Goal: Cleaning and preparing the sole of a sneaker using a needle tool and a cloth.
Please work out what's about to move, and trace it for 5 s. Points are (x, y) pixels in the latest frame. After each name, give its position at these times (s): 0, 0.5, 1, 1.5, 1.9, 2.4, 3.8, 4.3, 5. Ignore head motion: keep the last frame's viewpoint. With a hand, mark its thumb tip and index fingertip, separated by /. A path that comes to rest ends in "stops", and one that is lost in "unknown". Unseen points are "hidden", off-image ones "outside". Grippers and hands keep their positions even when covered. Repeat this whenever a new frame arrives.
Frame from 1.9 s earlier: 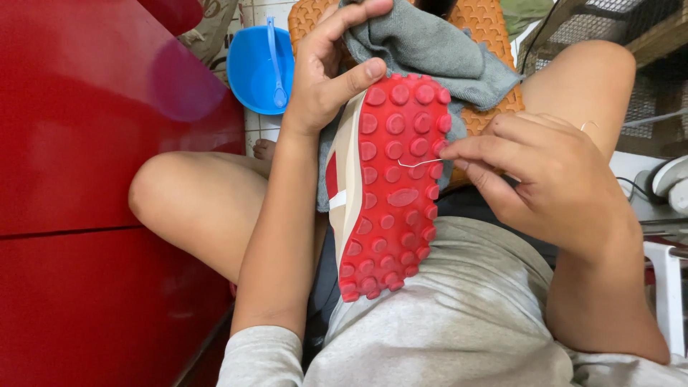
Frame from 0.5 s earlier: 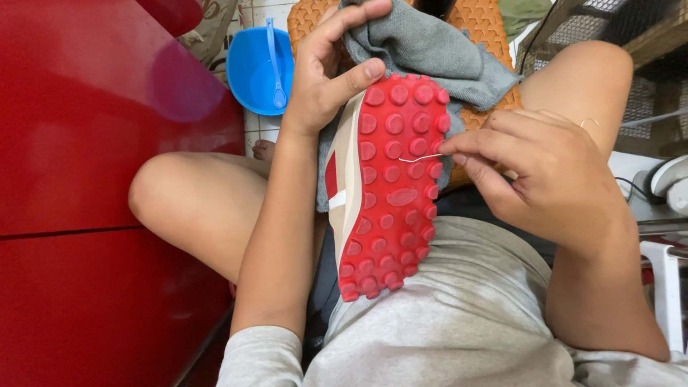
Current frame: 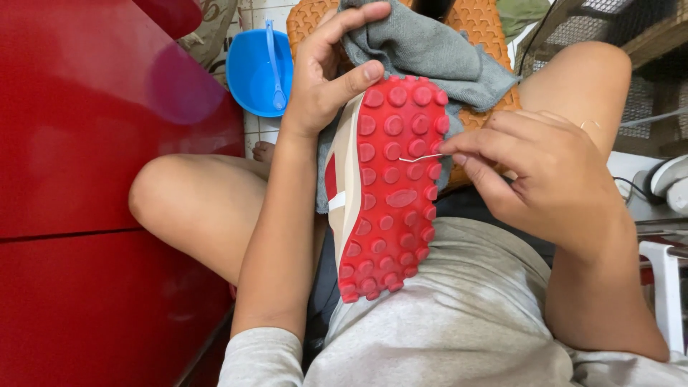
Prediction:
metal needle pick with white handle: (432, 157) (431, 164) (509, 43) (471, 35) stops
grey cloth: (433, 54) (433, 54) (443, 68) (429, 56) (398, 37) (483, 94) (466, 100) stops
left hand: (381, 66)/(382, 10) (381, 64)/(381, 9) (383, 62)/(372, 73) (374, 53)/(380, 32) (379, 59)/(391, 67) (386, 73)/(407, 68) (380, 72)/(405, 75) stops
right hand: (467, 153)/(447, 151) (464, 156)/(450, 150) (520, 44)/(505, 33) (499, 25)/(473, 6) (374, 41)/(382, 16) (477, 101)/(482, 91) (414, 164)/(408, 155) (428, 149)/(422, 136) (424, 155)/(416, 139)

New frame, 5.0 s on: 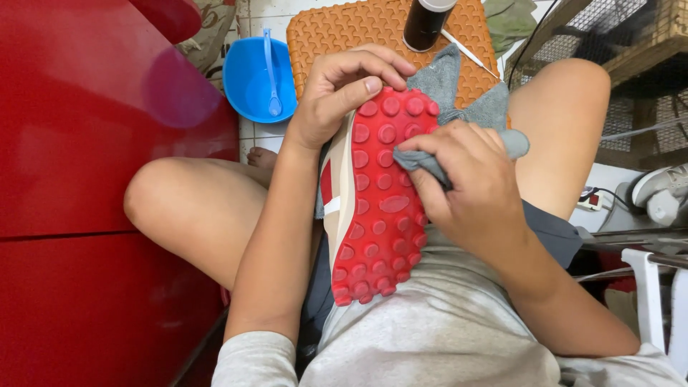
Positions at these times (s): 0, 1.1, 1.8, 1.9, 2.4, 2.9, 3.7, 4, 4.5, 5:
grey cloth: (457, 108) (452, 94) (436, 84) (435, 83) (462, 105) (463, 109) (464, 123) (466, 123) (460, 116) (439, 92)
right hand: (416, 163)/(409, 148) (426, 153)/(412, 138) (425, 159)/(408, 146) (432, 145)/(415, 133) (432, 172)/(413, 164) (436, 177)/(413, 162) (433, 168)/(442, 178) (426, 170)/(430, 162) (435, 158)/(434, 146) (432, 138)/(409, 151)

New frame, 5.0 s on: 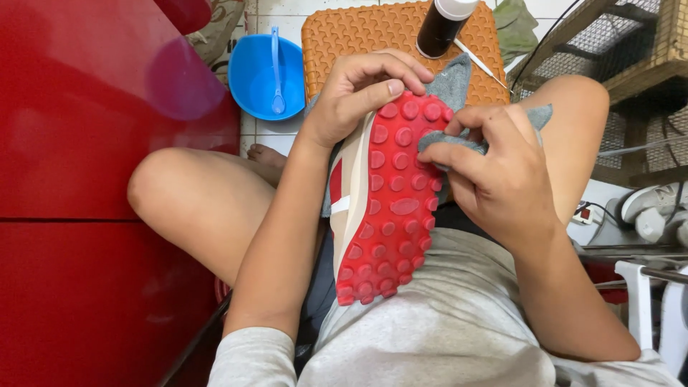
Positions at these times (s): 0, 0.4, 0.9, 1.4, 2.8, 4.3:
grey cloth: (457, 97) (453, 92) (448, 93) (447, 92) (458, 122) (464, 80)
left hand: (399, 87)/(421, 93) (400, 87)/(420, 92) (401, 86)/(419, 91) (400, 87)/(420, 92) (401, 85)/(419, 91) (404, 78)/(424, 18)
right hand: (447, 142)/(424, 153) (435, 163)/(419, 150) (427, 150)/(425, 135) (427, 155)/(423, 131) (429, 160)/(435, 145) (514, 16)/(493, 28)

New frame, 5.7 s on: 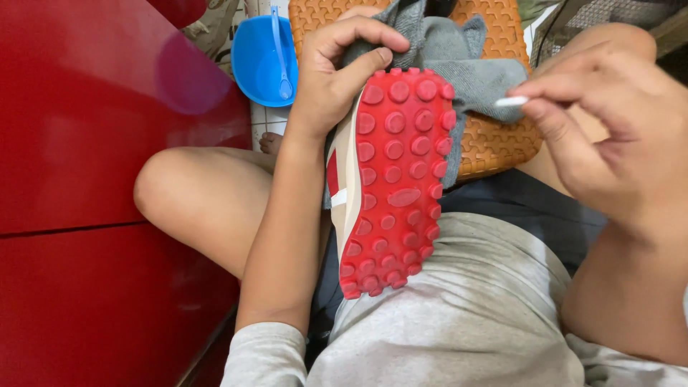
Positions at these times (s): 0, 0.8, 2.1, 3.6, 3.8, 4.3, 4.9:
metal needle pick with white handle: (516, 101) (417, 174) (458, 138) (421, 103) (423, 101) (425, 108) (423, 107)
grey cloth: (451, 62) (445, 62) (431, 53) stops
left hand: (388, 50)/(400, 46) (389, 48)/(404, 46) (375, 33)/(374, 6) (388, 50)/(402, 29) stops
right hand: (524, 91)/(519, 88) (434, 166)/(429, 161) (440, 141)/(446, 129) (457, 102)/(443, 96) (461, 98)/(445, 96) (464, 105)/(445, 103) (468, 104)/(445, 102)

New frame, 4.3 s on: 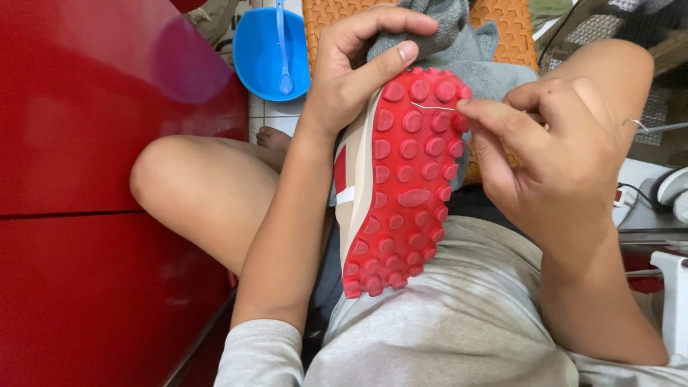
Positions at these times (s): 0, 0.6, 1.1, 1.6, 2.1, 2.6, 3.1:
metal needle pick with white handle: (446, 109) (444, 108) (452, 107) (448, 106) (443, 104) (443, 105) (498, 83)
right hand: (483, 108)/(465, 105) (486, 108)/(465, 104) (483, 106)/(470, 103) (485, 105)/(471, 100) (482, 110)/(465, 98) (481, 106)/(463, 101) (530, 82)/(517, 83)

